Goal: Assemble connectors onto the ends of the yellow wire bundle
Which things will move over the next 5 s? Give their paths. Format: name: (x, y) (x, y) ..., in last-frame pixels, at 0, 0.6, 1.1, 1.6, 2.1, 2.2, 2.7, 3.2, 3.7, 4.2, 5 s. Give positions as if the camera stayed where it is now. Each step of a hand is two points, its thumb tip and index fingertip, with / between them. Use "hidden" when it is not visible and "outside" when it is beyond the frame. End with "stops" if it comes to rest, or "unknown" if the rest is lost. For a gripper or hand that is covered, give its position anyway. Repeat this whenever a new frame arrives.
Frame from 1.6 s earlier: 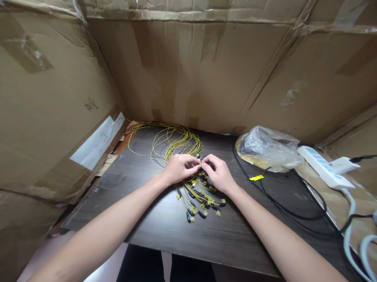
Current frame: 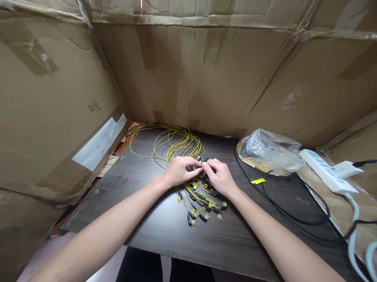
right hand: (203, 163)/(208, 175) (203, 165)/(204, 170) (203, 166)/(205, 171) (203, 165)/(206, 172) (203, 163)/(207, 173) (203, 163)/(207, 173) (203, 162)/(207, 174) (204, 162)/(207, 174) (204, 164)/(204, 171) (204, 163)/(203, 169) (203, 163)/(205, 173)

